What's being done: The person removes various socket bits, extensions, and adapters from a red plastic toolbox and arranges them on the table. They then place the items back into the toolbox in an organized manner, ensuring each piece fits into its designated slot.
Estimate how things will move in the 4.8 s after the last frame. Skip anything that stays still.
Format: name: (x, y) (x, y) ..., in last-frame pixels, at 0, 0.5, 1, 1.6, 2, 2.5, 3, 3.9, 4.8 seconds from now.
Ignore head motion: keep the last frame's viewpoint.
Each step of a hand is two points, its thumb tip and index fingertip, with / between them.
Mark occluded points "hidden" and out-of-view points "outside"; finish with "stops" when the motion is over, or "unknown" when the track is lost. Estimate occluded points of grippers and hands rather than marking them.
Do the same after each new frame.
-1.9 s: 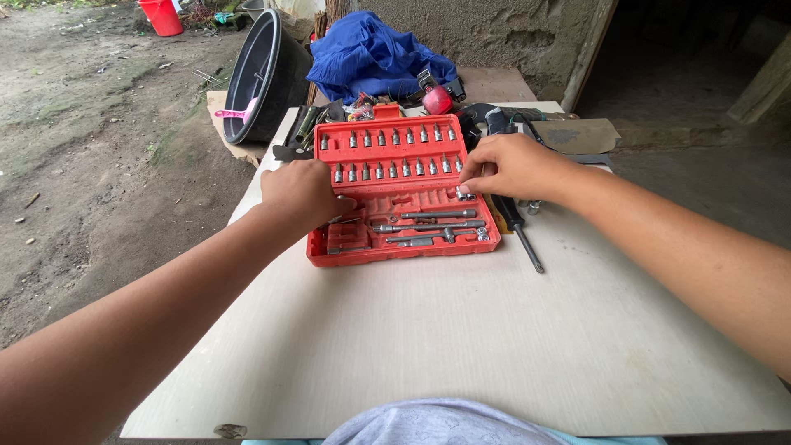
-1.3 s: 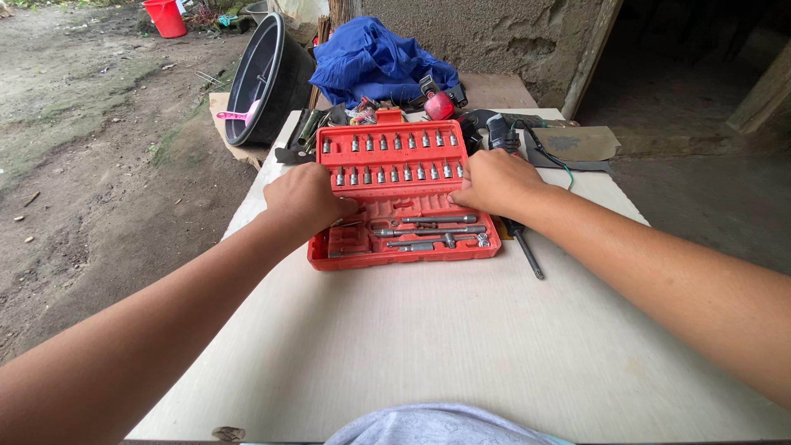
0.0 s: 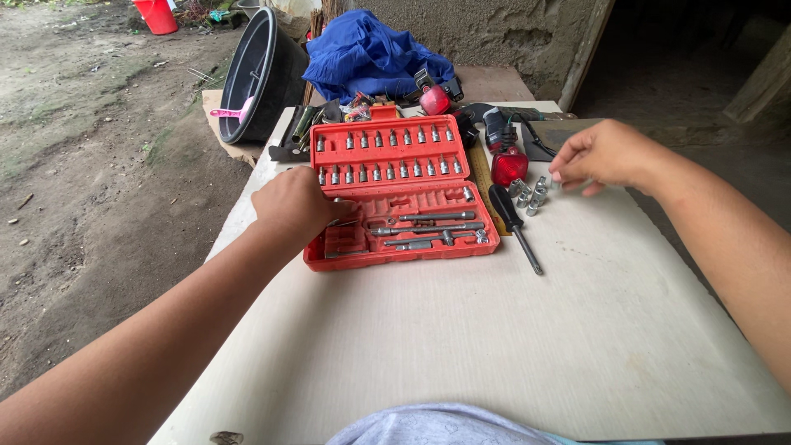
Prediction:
chrome socket: (556, 180) (549, 193) stops
large steel socket: hidden hidden (339, 201) (325, 179) (280, 168) (267, 191) (280, 197) stops
small chrome socket: (468, 194) (468, 194) (468, 194) (468, 194) (468, 194) (468, 194) (468, 194) (467, 197) (481, 154)
left hand: (353, 213)/(316, 202) (352, 215)/(317, 205) (351, 211)/(320, 203) (334, 182)/(315, 182) (278, 166)/(280, 167) (277, 200)/(261, 175) (289, 206)/(275, 180) (293, 213)/(271, 187) (285, 209)/(256, 197)
right hand: (558, 176)/(558, 174) (554, 193)/(550, 189) (550, 157)/(553, 157) (496, 167)/(502, 172) (474, 179)/(478, 185) (476, 178)/(477, 187) (476, 181)/(479, 187) (467, 197)/(467, 193) (490, 147)/(486, 152)

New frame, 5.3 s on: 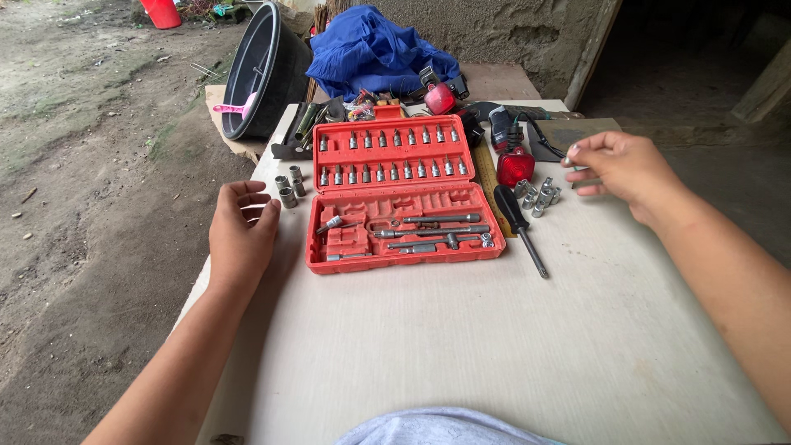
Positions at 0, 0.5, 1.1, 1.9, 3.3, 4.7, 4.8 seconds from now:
small chrome socket: (567, 159) (561, 182) stops
bit socket: (331, 224) (331, 224) (335, 221) (253, 160) (271, 192) stops
medium extension bar: (441, 219) (441, 219) (441, 219) (441, 219) (436, 218) (544, 234) (542, 237)
left hand: (276, 203)/(259, 191) (323, 195)/(325, 187) (329, 224)/(333, 214) (242, 156)/(246, 158) (273, 196)/(271, 189) (254, 200)/(247, 186) (253, 199)/(243, 184)
right hand: (573, 151)/(571, 156) (562, 184)/(563, 182) (563, 187)/(562, 183) (568, 150)/(569, 154) (448, 222)/(453, 213) (548, 233)/(553, 238) (547, 238)/(553, 241)

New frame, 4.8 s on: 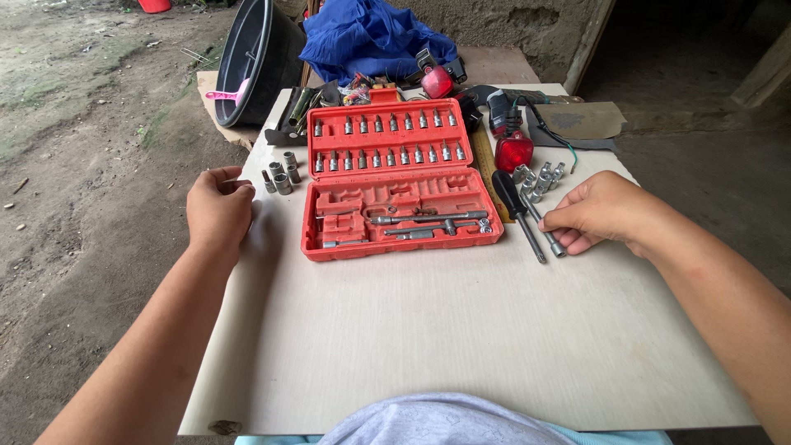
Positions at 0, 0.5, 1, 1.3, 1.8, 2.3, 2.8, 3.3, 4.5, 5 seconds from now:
long flexible extension bar: (429, 218) (429, 218) (429, 218) (429, 218) (429, 218) (429, 218) (429, 218) (429, 218) (523, 136) (544, 225)
hex key: (335, 215) (335, 215) (339, 215) (344, 212) (294, 142) (263, 217) (265, 213) hidden hidden hidden
left hand: (248, 187)/(238, 171) (332, 207)/(335, 198) (347, 214)/(347, 202) (346, 212)/(344, 199) (289, 126)/(293, 134) (263, 196)/(259, 200) (265, 201)/(263, 194) (308, 216)/(306, 203) (299, 213)/(301, 205) (302, 200)/(298, 197)
right hand: (546, 226)/(552, 229) (536, 223)/(552, 229) (535, 217)/(551, 229) (534, 211)/(550, 224) (533, 212)/(544, 226) (534, 210)/(544, 226) (534, 211)/(544, 228) (458, 207)/(454, 199) (532, 146)/(536, 158) (547, 226)/(556, 237)

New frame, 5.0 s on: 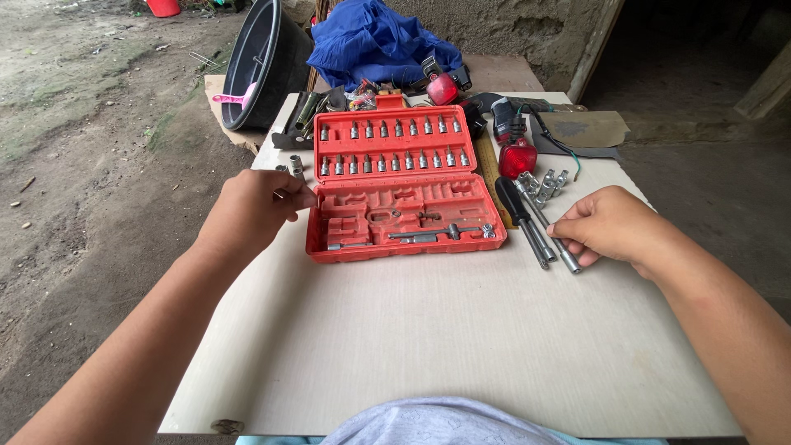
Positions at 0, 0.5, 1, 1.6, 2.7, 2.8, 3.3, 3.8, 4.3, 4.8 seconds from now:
sliding T-handle bar: (435, 232) (435, 232) (435, 232) (435, 232) (434, 233) (434, 231) (555, 143) (576, 237) stops
hex key: (309, 192) (278, 183) (260, 215) (280, 227) stops
left hand: (309, 201)/(306, 199) (276, 175)/(274, 184) (257, 189)/(246, 200) (281, 209)/(268, 213) (260, 216)/(259, 211) (258, 216)/(259, 212) (254, 216)/(257, 211) (255, 218)/(261, 212) (292, 204)/(296, 196) (340, 206)/(345, 199)
right hand: (552, 231)/(560, 242) (550, 236)/(558, 244) (549, 230)/(563, 243) (548, 211)/(565, 226) (449, 239)/(455, 229) (449, 237)/(455, 225) (569, 156)/(578, 162) (587, 244)/(599, 251) (584, 249)/(592, 252) (570, 231)/(576, 243)

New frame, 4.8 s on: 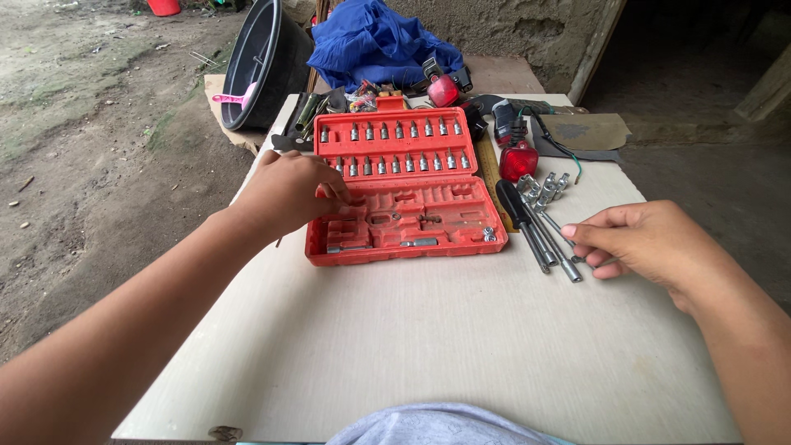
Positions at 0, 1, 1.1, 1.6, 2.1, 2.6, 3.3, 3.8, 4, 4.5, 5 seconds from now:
steel bit adapter: (419, 242) (419, 242) (419, 242) (419, 242) (419, 242) (419, 242) (410, 246) (409, 247) (414, 233) (557, 189) (554, 203)
thin hex key: hidden hidden (270, 168) (247, 228) stops
left hand: (338, 210)/(343, 202) (301, 160)/(296, 157) (275, 154)/(268, 157) (249, 213)/(241, 219) (258, 218)/(243, 214) (282, 198)/(273, 199) (337, 257)/(331, 248) (333, 255)/(327, 247) (332, 254)/(326, 246) (330, 254)/(324, 247) (334, 261)/(316, 235)
right hand: (569, 234)/(575, 246) (548, 231)/(559, 254) (547, 230)/(558, 253) (532, 230)/(546, 254) (534, 229)/(547, 254) (445, 242)/(436, 226) (417, 250)/(421, 243) (417, 248)/(416, 241) (417, 240)/(417, 229) (556, 199)/(555, 188) (554, 211)/(556, 199)

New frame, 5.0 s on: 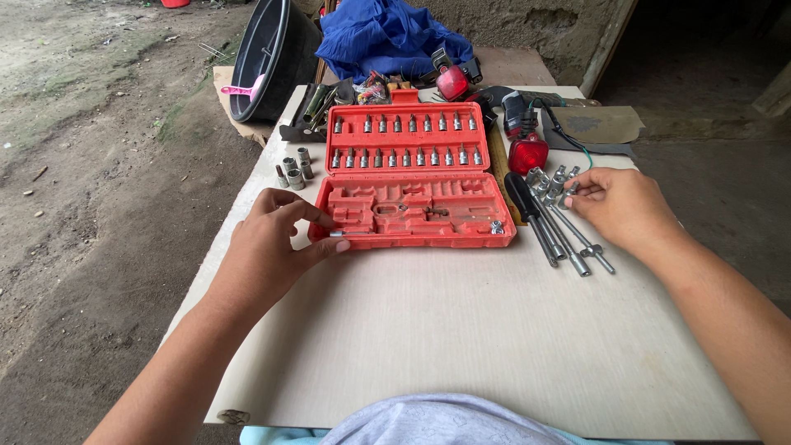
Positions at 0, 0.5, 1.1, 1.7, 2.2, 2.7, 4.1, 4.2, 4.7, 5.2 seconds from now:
short extension bar: (352, 234) (355, 241) (363, 238) (363, 240) (358, 234) (253, 147) (272, 161) stops
left hand: (346, 249)/(328, 223) (349, 253)/(318, 250) (343, 246)/(323, 229) (352, 247)/(346, 233) (353, 243)/(352, 224) (264, 155)/(261, 154) (361, 237)/(337, 220) (361, 237)/(337, 223) (361, 236)/(337, 225) (357, 239)/(346, 220)
right hand: (568, 206)/(571, 194) (517, 188)/(521, 176) (385, 256)/(389, 240) (382, 239)/(389, 237) (364, 218)/(363, 222) (416, 203)/(414, 214) (412, 208)/(403, 203) (403, 211)/(395, 203) (412, 192)/(419, 190) (575, 216)/(583, 220)

